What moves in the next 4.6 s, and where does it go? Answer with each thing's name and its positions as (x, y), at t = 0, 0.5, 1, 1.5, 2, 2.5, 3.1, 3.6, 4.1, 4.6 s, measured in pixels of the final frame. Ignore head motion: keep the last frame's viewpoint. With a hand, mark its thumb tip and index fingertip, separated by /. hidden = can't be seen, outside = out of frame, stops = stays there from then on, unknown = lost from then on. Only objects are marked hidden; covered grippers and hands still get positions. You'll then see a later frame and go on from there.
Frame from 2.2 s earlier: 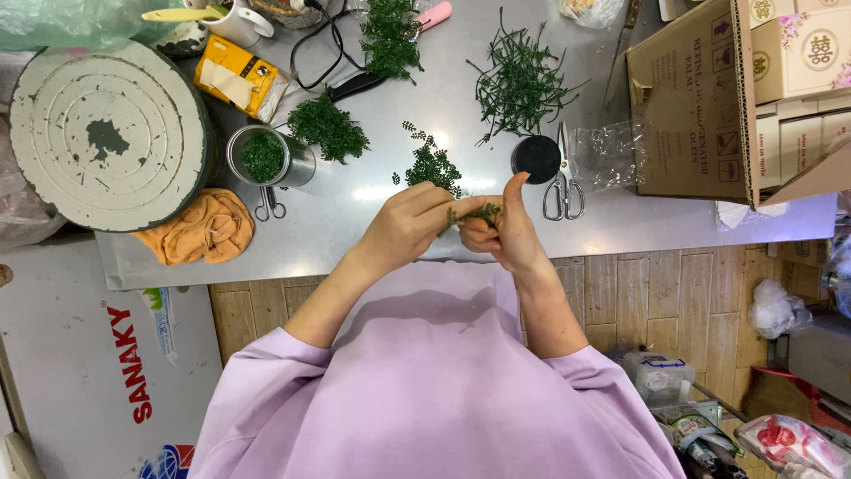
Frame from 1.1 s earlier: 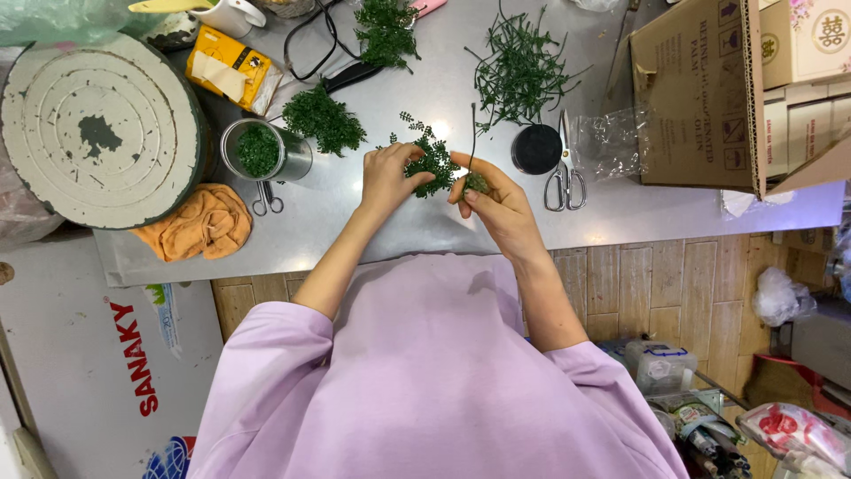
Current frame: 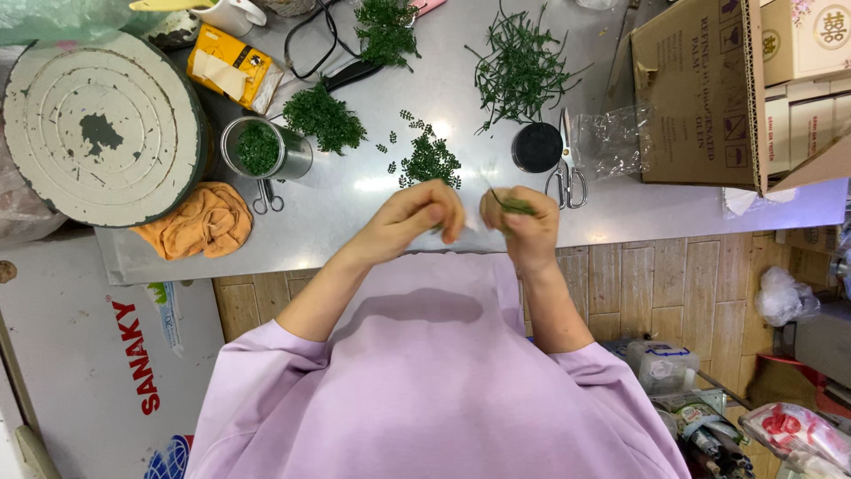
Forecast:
green artificial fern sprig: (512, 204) (477, 207) (513, 207) (487, 160) (567, 177) (562, 85) hidden hidden hidden hidden
left hand: (439, 209)/(442, 223) (476, 224)/(473, 229) (431, 158)/(435, 159) (449, 181)/(443, 192) (384, 192)/(386, 216) (435, 174)/(433, 149) (465, 222)/(454, 223) (443, 209)/(464, 213) (442, 194)/(452, 178) (425, 183)/(423, 171)
right hand: (501, 212)/(515, 223) (481, 225)/(496, 232) (531, 189)/(509, 219) (500, 144)/(482, 161) (569, 162)/(567, 195) (563, 88)/(557, 98) (479, 210)/(489, 227) (462, 186)/(459, 191) (530, 101)/(535, 80) (510, 133)/(502, 126)

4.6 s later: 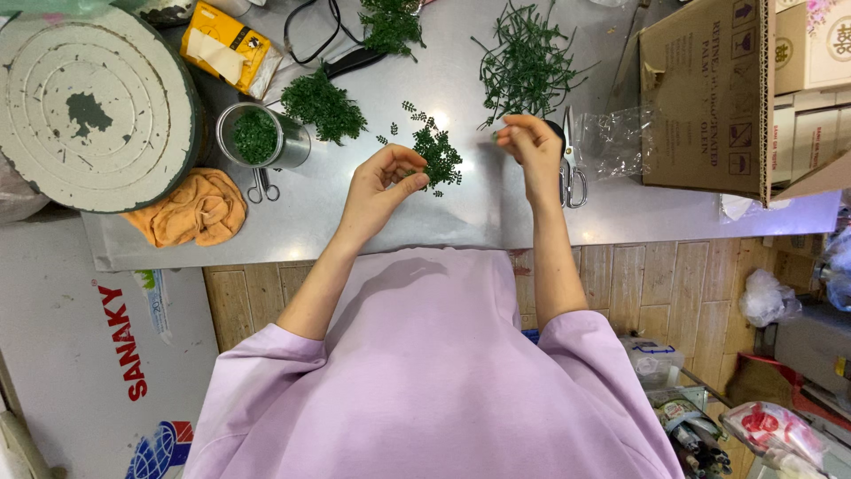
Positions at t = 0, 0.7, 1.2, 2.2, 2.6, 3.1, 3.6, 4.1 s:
green artificial fern sprig: hidden hidden hidden hidden hidden (398, 41) (436, 87) (464, 221)
left hand: (425, 178)/(424, 165) (432, 178)/(436, 164) (441, 185)/(440, 177) (416, 139)/(414, 136) (399, 16)/(404, 2) (404, 50)/(403, 41) (433, 93)/(437, 72) (439, 227)/(440, 231)
right hand: (512, 128)/(504, 121) (436, 178)/(441, 183) (451, 182)/(450, 185) (538, 78)/(531, 66) (523, 88)/(523, 71) (486, 113)/(477, 104) (439, 121)/(445, 111) (494, 228)/(497, 238)

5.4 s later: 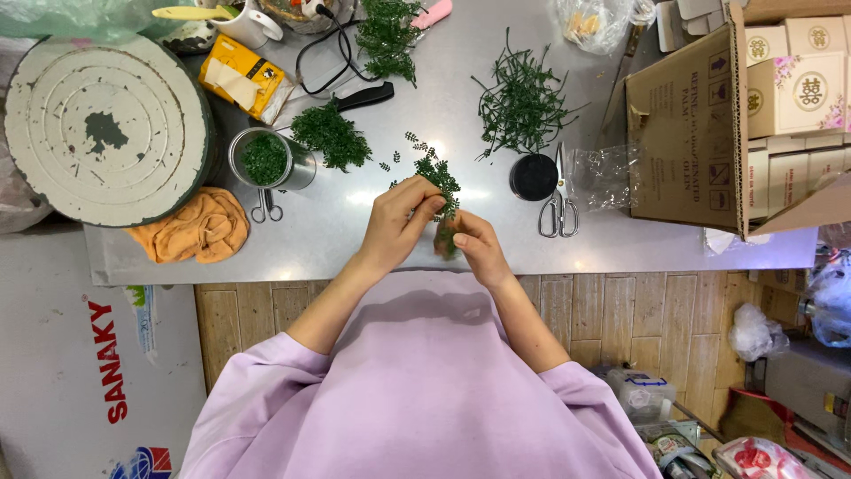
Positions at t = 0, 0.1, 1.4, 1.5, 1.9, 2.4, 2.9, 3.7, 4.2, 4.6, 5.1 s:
green artificial fern sprig: (448, 229) (438, 236) (490, 289) (537, 290) (487, 270) (547, 273) (484, 249) (488, 221) (471, 214) (467, 274) (479, 242)
left hand: (441, 200)/(437, 201) (441, 203)/(435, 204) (453, 279)/(449, 279) (435, 272)/(432, 280) (460, 250)/(463, 235) (442, 256)/(438, 257) (453, 220)/(452, 214) (425, 192)/(417, 190) (464, 212)/(458, 202) (450, 258)/(442, 263) (464, 240)/(472, 227)
right hand: (459, 231)/(447, 238) (454, 231)/(444, 233) (503, 275)/(504, 290) (529, 267)/(527, 281) (482, 248)/(482, 275) (550, 246)/(542, 273) (479, 223)/(485, 249) (501, 201)/(484, 213) (478, 199)/(479, 200) (503, 258)/(497, 273) (504, 227)/(498, 264)

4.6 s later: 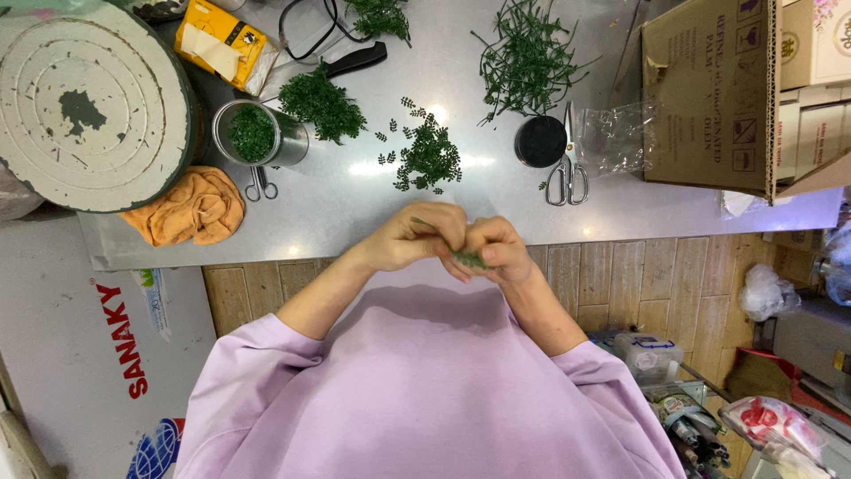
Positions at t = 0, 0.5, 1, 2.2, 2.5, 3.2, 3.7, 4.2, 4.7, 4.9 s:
green artificial fern sprig: (464, 257) (476, 222) (531, 210) (466, 274) (473, 230) (551, 213) (469, 187) (472, 215) (428, 184) (442, 189)
left hand: (444, 241)/(437, 246) (459, 221)/(466, 207) (444, 223)/(450, 216) (448, 269)/(441, 279) (452, 217)/(459, 223) (428, 209)/(429, 226) (463, 198)/(460, 183) (422, 216)/(418, 225) (414, 183)/(412, 197) (430, 190)/(430, 202)
right hand: (502, 239)/(497, 254) (502, 206)/(497, 245) (554, 216)/(529, 230) (508, 274)/(517, 284) (481, 242)/(492, 251) (575, 202)/(540, 244) (474, 193)/(470, 199) (534, 214)/(517, 246) (434, 179)/(432, 149) (466, 189)/(446, 186)

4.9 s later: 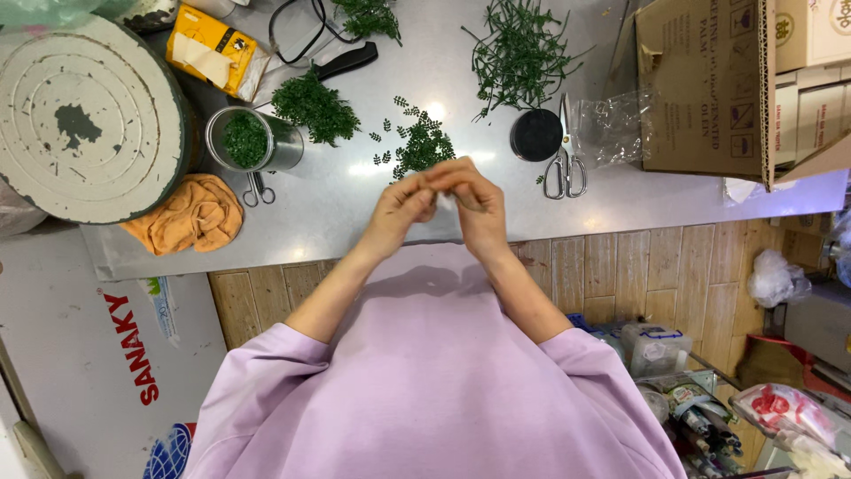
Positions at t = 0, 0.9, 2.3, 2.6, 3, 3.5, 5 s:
green artificial fern sprig: (439, 190) (535, 86) hidden hidden hidden hidden hidden
bunch of green artificial fern sprigs: (315, 108) (315, 108) (304, 98) (311, 93) (313, 95) (336, 111) (342, 89)
round black jar lid: (536, 134) (536, 134) (501, 135) (514, 132) (520, 135) stops
left hand: (426, 191)/(428, 203) (432, 164)/(425, 160) (340, 114)/(334, 102) (317, 101)/(308, 90) (311, 102)/(291, 87) (350, 104)/(337, 82) (460, 206)/(442, 195)
right hand: (462, 190)/(442, 186) (547, 87)/(542, 71) (473, 192)/(496, 156) (477, 166)/(480, 145) (389, 115)/(372, 110) (360, 125)/(360, 111) (459, 203)/(463, 194)

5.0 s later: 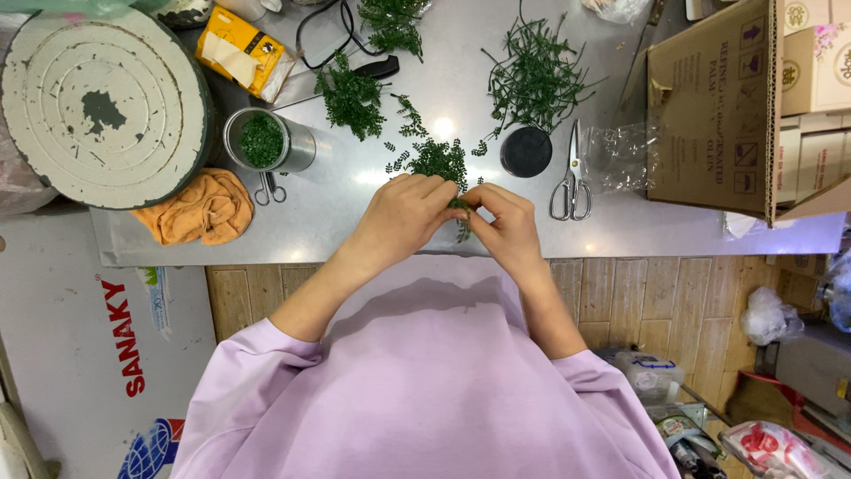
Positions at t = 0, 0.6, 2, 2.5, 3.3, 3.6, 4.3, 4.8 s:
green artificial fern sprig: (460, 213) (535, 243) (572, 263) (494, 239) (510, 251) (496, 242) (532, 203) (471, 203)
left hand: (463, 216)/(446, 204) (409, 241)/(409, 270) (392, 211)/(403, 224) (474, 226)/(474, 212) (453, 240)/(445, 236) (463, 238)/(464, 233) (431, 179)/(416, 176) (469, 200)/(468, 191)
right hand: (463, 213)/(466, 204) (543, 229)/(525, 251) (593, 250)/(579, 266) (502, 228)/(498, 244) (524, 232)/(519, 252) (509, 224)/(504, 246) (550, 188)/(529, 199) (476, 209)/(487, 192)

